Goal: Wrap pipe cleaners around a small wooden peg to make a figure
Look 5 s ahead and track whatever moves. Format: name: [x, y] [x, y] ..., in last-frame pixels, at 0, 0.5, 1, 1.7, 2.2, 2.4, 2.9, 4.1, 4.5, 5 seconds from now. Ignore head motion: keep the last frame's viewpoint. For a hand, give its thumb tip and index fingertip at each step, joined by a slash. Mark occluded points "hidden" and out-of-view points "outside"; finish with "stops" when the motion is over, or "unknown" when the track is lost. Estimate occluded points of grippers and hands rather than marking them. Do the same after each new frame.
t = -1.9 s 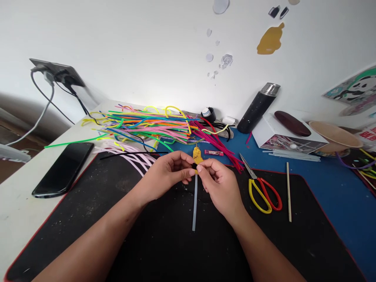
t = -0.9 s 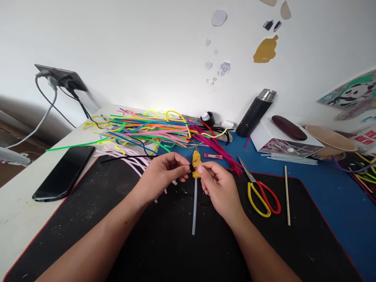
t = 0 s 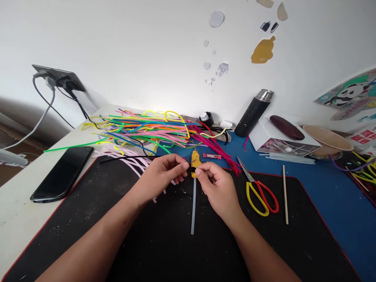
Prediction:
pink lighter: [212, 156] [212, 156] [212, 156] [212, 156] [212, 156] [212, 156] [212, 156] [212, 156] [208, 156] [210, 146]
short black pipe cleaner piece: [192, 169] [193, 170] [193, 170] [188, 167] [187, 168] [186, 168] [186, 169] [181, 159] stops
left hand: [194, 164]/[187, 171] [195, 169]/[190, 173] [195, 168]/[190, 173] [189, 160]/[181, 168] [188, 160]/[181, 167] [189, 159]/[181, 167] [188, 159]/[181, 168] [182, 154]/[176, 163] [183, 153]/[178, 163] [184, 156]/[179, 166]
right hand: [196, 169]/[197, 175] [195, 170]/[196, 176] [195, 171]/[195, 179] [193, 174]/[192, 179] [189, 182]/[187, 183] [189, 183]/[187, 184] [190, 182]/[185, 184] [209, 170]/[205, 166] [212, 156]/[209, 150] [208, 147]/[210, 147]

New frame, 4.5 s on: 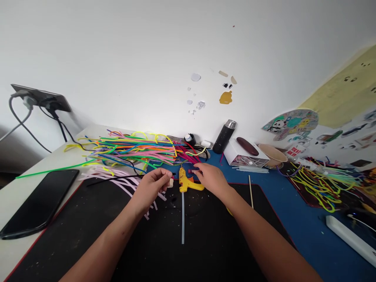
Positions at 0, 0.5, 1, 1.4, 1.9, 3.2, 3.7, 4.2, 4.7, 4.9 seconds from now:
pink lighter: [193, 172] [195, 163] [180, 176] [179, 179] [184, 182] [187, 188] stops
short black pipe cleaner piece: [173, 175] [174, 177] [173, 172] [172, 172] [179, 178] [178, 177] [182, 183] stops
left hand: [175, 171]/[170, 180] [176, 173]/[171, 182] [174, 171]/[171, 176] [171, 170]/[169, 175] [181, 176]/[176, 182] [179, 174]/[173, 180] [181, 180]/[179, 185] [183, 182]/[180, 186] stops
right hand: [196, 171]/[193, 167] [193, 164]/[194, 164] [186, 175]/[189, 177] [176, 186]/[176, 179] [180, 185]/[174, 186] [181, 189]/[184, 202] [179, 191]/[191, 201] stops

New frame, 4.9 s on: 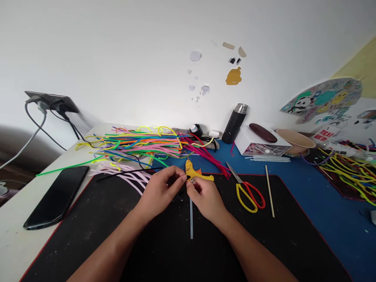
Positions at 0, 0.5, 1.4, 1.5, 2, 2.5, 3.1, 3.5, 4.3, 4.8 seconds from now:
pink lighter: [193, 183] [193, 182] [192, 182] [193, 181] [200, 176] [203, 173] [203, 173] [204, 172] [201, 174] [201, 175]
left hand: [186, 176]/[185, 181] [186, 177]/[186, 180] [186, 177]/[185, 182] [185, 175]/[184, 179] [184, 171]/[181, 178] [184, 172]/[182, 178] [186, 177]/[185, 182] [180, 185]/[181, 189] [178, 182]/[178, 186] [177, 179]/[174, 184]
right hand: [186, 183]/[196, 193] [188, 183]/[195, 192] [186, 183]/[194, 193] [187, 181]/[196, 192] [192, 176]/[199, 187] [195, 172]/[198, 182] [195, 172]/[197, 180] [196, 171]/[198, 180] [193, 174]/[198, 184] [193, 175]/[196, 183]

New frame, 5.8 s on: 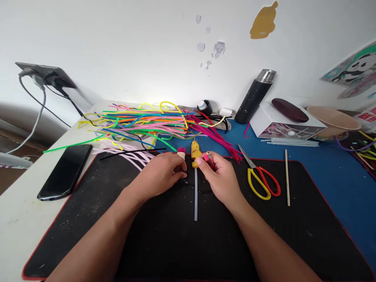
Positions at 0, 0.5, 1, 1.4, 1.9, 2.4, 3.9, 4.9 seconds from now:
pink lighter: [207, 157] [205, 159] [204, 159] [203, 160] [202, 162] [202, 161] [194, 166] [204, 163]
left hand: [184, 174]/[184, 174] [185, 177]/[185, 179] [184, 156]/[180, 159] [187, 162]/[185, 159] [191, 165]/[189, 161] [191, 164]/[188, 169] [188, 161]/[186, 164] [186, 156]/[183, 163]
right hand: [198, 158]/[203, 167] [195, 160]/[197, 167] [196, 160]/[199, 168] [195, 161]/[195, 166] [194, 163]/[196, 168] [193, 163]/[195, 168] [189, 170]/[198, 180] [195, 161]/[205, 174]

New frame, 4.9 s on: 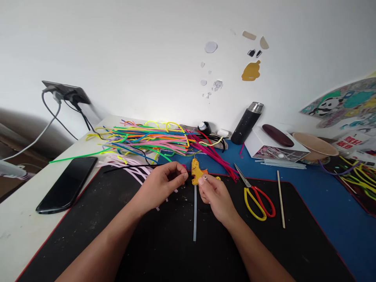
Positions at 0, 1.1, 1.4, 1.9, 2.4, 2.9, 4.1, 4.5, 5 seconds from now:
pink lighter: [204, 179] [204, 177] [202, 181] [199, 185] stops
left hand: [189, 172]/[185, 178] [191, 174]/[186, 179] [190, 173]/[184, 179] [193, 177]/[186, 182] [193, 183]/[187, 188] [193, 186]/[186, 190] [191, 174]/[185, 181] [193, 178]/[187, 184] [194, 179]/[187, 184]
right hand: [196, 177]/[205, 191] [198, 175]/[201, 189] [193, 181]/[205, 194] [191, 186]/[202, 196] [191, 188]/[201, 197] [190, 190]/[198, 199] [189, 188]/[200, 198] [192, 185]/[203, 196] [190, 188]/[198, 198]

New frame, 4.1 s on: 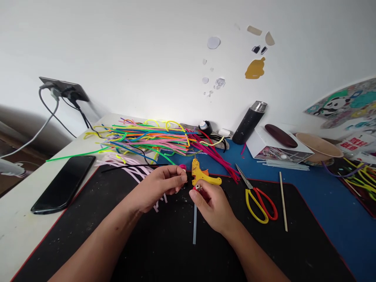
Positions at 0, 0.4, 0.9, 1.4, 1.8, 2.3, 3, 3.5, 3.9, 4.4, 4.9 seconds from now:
pink lighter: [198, 188] [199, 188] [197, 189] [196, 187] [196, 187] [217, 172] [221, 168] [220, 168] [218, 169] [221, 168] [224, 168]
left hand: [192, 177]/[185, 183] [194, 181]/[187, 186] [195, 182]/[188, 187] [195, 182]/[188, 188] [196, 182]/[188, 188] [190, 174]/[183, 179] [182, 182]/[181, 187] [180, 185]/[180, 189] [182, 181]/[182, 184] [182, 180]/[185, 182] [185, 180]/[186, 183]
right hand: [189, 191]/[201, 201] [192, 187]/[204, 200] [191, 191]/[199, 201] [191, 189]/[198, 200] [190, 190]/[198, 201] [212, 172]/[212, 186] [218, 166]/[215, 171] [218, 166]/[217, 177] [215, 168]/[214, 177] [218, 167]/[217, 172] [220, 168]/[220, 171]

